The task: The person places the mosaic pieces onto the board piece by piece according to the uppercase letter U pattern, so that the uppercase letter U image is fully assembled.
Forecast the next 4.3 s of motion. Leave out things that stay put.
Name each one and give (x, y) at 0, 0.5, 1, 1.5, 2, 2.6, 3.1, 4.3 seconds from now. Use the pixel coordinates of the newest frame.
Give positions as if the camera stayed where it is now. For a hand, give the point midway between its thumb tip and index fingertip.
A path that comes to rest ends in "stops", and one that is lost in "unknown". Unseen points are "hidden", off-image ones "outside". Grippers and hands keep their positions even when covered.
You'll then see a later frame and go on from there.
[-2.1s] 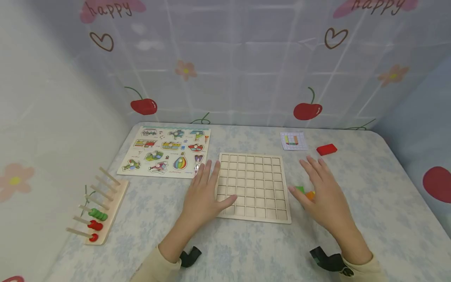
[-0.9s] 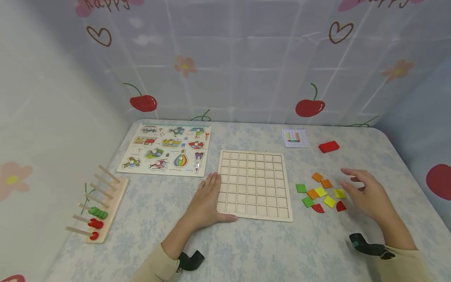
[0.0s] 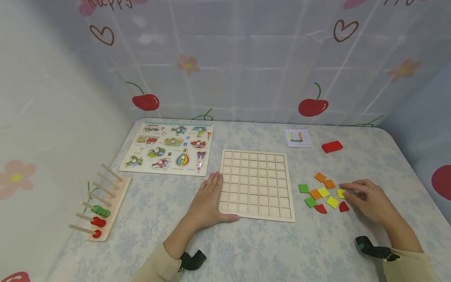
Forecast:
yellow square tile: (342, 193) (344, 193) (337, 182) (296, 168) (259, 162) (238, 161) stops
right hand: (343, 191) (346, 194) (338, 183) (298, 169) (261, 161) (240, 159) (237, 159) (238, 164)

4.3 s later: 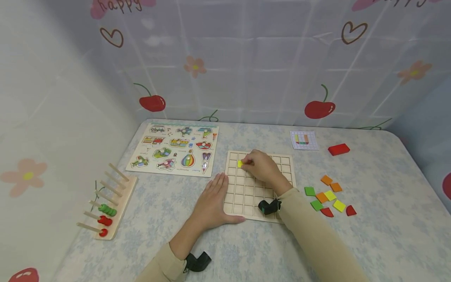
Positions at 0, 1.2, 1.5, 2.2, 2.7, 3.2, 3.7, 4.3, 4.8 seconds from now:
yellow square tile: (330, 195) (330, 195) (330, 195) (329, 194) (329, 195) (332, 193) (310, 184) (263, 172) (242, 170)
right hand: (243, 165) (322, 185) (329, 189) (329, 194) (328, 197) (332, 193) (311, 184) (264, 172) (243, 169)

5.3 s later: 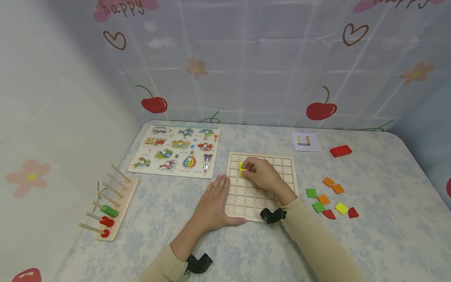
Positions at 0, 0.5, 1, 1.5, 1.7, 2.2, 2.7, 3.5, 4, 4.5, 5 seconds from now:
yellow square tile: (342, 208) (342, 208) (342, 208) (342, 208) (342, 208) (342, 208) (341, 207) (342, 207) (342, 204) (319, 190) (275, 181)
right hand: (243, 171) (242, 173) (245, 175) (279, 183) (300, 190) (337, 202) (339, 205) (338, 208) (338, 204) (318, 190) (274, 181)

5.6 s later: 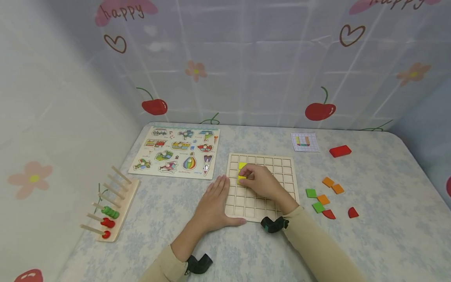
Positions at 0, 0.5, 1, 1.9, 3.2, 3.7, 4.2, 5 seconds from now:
red quarter-circle tile: (353, 213) (353, 213) (353, 213) (353, 213) (353, 213) (352, 212) (353, 211) (322, 198)
right hand: (241, 180) (241, 181) (241, 183) (276, 187) (347, 207) (350, 213) (350, 213) (317, 200)

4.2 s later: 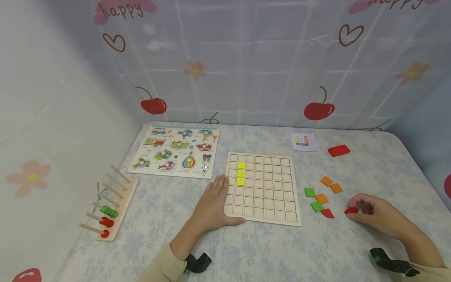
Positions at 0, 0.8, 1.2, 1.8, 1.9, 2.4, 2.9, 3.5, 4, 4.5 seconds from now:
red quarter-circle tile: (351, 210) (320, 197) (299, 191) (274, 189) (270, 189) (261, 187) (255, 185) (249, 185) (243, 185) (242, 185)
right hand: (348, 212) (316, 199) (297, 194) (274, 192) (270, 192) (260, 190) (253, 188) (248, 186) (244, 188) (241, 189)

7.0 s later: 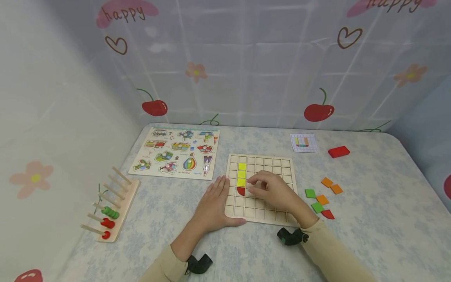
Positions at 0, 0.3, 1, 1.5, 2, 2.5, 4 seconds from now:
green square tile: (310, 193) (310, 193) (310, 193) (310, 193) (310, 193) (311, 193) (252, 189)
right hand: (250, 187) (264, 187) (306, 188) (312, 190) (310, 192) (311, 193) (251, 190)

